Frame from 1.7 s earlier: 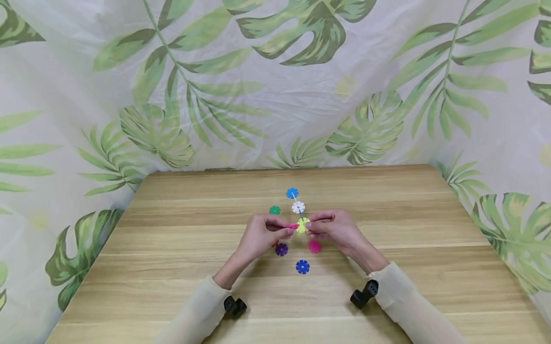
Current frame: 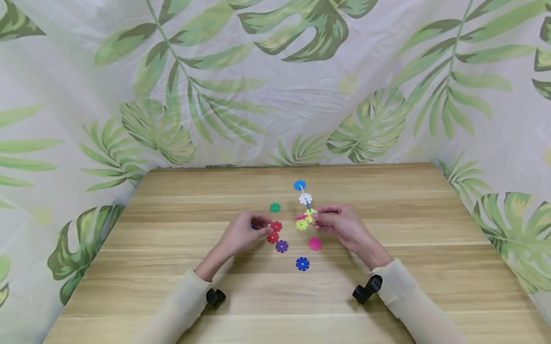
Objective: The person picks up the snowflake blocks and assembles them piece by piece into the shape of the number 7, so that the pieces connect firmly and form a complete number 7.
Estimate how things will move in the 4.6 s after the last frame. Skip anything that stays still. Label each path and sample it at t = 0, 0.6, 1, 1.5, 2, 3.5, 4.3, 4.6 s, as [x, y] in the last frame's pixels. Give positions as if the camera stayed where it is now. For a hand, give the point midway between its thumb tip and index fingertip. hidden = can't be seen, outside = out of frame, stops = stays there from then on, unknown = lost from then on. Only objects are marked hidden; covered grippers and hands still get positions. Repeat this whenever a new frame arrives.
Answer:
dark blue snowflake block: [256, 226] [256, 223] [256, 223] [256, 224] [255, 224] [287, 222] stops
left hand: [262, 226] [248, 223] [248, 225] [246, 226] [246, 226] [275, 221] stops

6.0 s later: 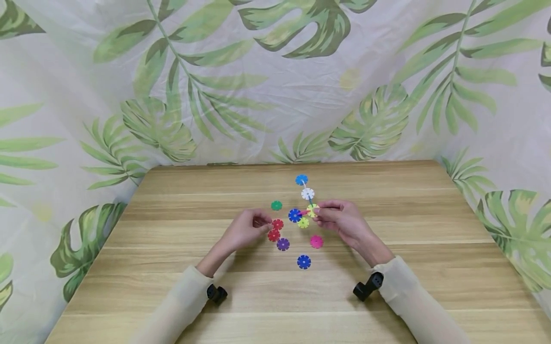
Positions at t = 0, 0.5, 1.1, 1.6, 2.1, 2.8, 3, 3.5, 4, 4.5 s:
red snowflake block: [274, 235] [274, 235] [275, 234] [276, 234] [275, 234] [276, 221] [277, 220] [282, 220] stops
left hand: [262, 225] [265, 232] [266, 236] [266, 237] [265, 237] [267, 223] [268, 222] [274, 222] stops

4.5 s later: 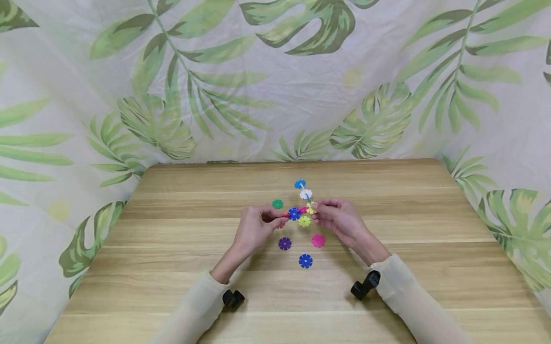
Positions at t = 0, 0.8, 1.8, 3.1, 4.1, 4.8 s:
snowflake block assembly: [307, 195] [310, 193] [317, 191] stops
pink snowflake block: [303, 209] [310, 205] [317, 205] stops
dark blue snowflake block: [294, 214] [301, 211] [309, 209] stops
red snowflake block: [284, 216] [291, 215] [300, 215] stops
purple snowflake block: [285, 244] [285, 244] [285, 244] [285, 243] [286, 227] [290, 221]
left hand: [276, 219] [285, 218] [274, 228] [276, 245] [275, 224] [278, 220]
right hand: [303, 206] [292, 213] [301, 211] stops

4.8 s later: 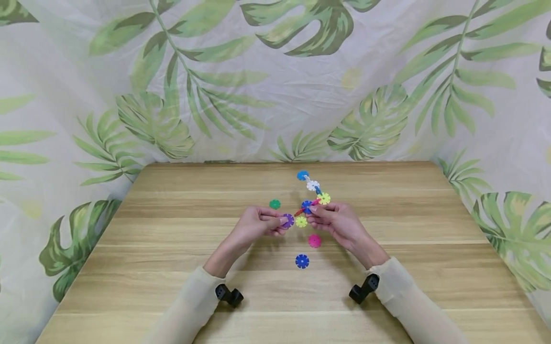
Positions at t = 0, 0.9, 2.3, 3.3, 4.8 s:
purple snowflake block: [288, 221] [288, 221] [292, 220] [299, 214] [298, 215]

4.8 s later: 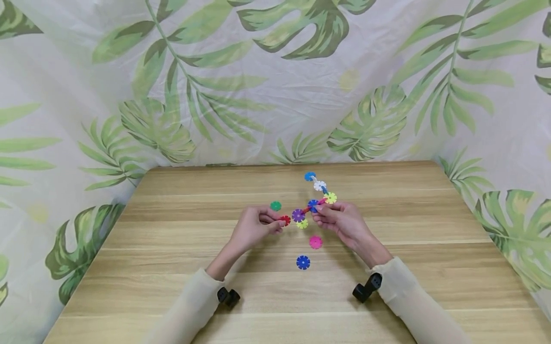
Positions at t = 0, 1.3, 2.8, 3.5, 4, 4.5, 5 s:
pink snowflake block: [322, 202] [321, 203] [320, 203] [327, 199] [333, 197] stops
dark blue snowflake block: [313, 205] [313, 207] [311, 207] [318, 205] [325, 202] stops
red snowflake block: [306, 210] [305, 211] [303, 210] [309, 209] [315, 206] stops
purple snowflake block: [298, 216] [296, 216] [295, 214] [301, 212] [307, 211] stops
red snowflake block: [285, 221] [286, 221] [284, 219] [291, 218] [298, 217] stops
left hand: [272, 223] [276, 225] [276, 222] [282, 222] [267, 210] [268, 204] [266, 214]
right hand: [306, 207] [304, 209] [303, 208] [294, 215] [300, 213] stops

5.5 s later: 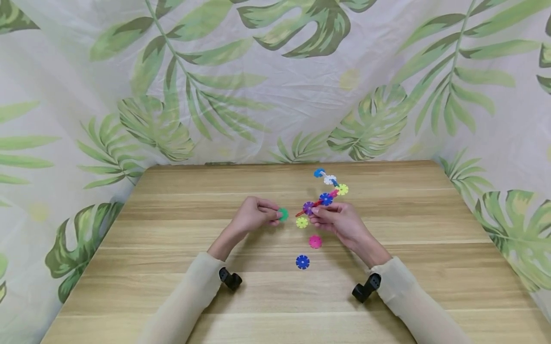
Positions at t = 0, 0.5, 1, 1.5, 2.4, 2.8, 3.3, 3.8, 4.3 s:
green snowflake block: [282, 214] [286, 220] [288, 221] [288, 220] [289, 220] [290, 220] [291, 220] [293, 214] [299, 211]
left hand: [271, 213] [274, 220] [276, 220] [275, 219] [276, 219] [278, 218] [278, 217] [280, 221] [291, 254]

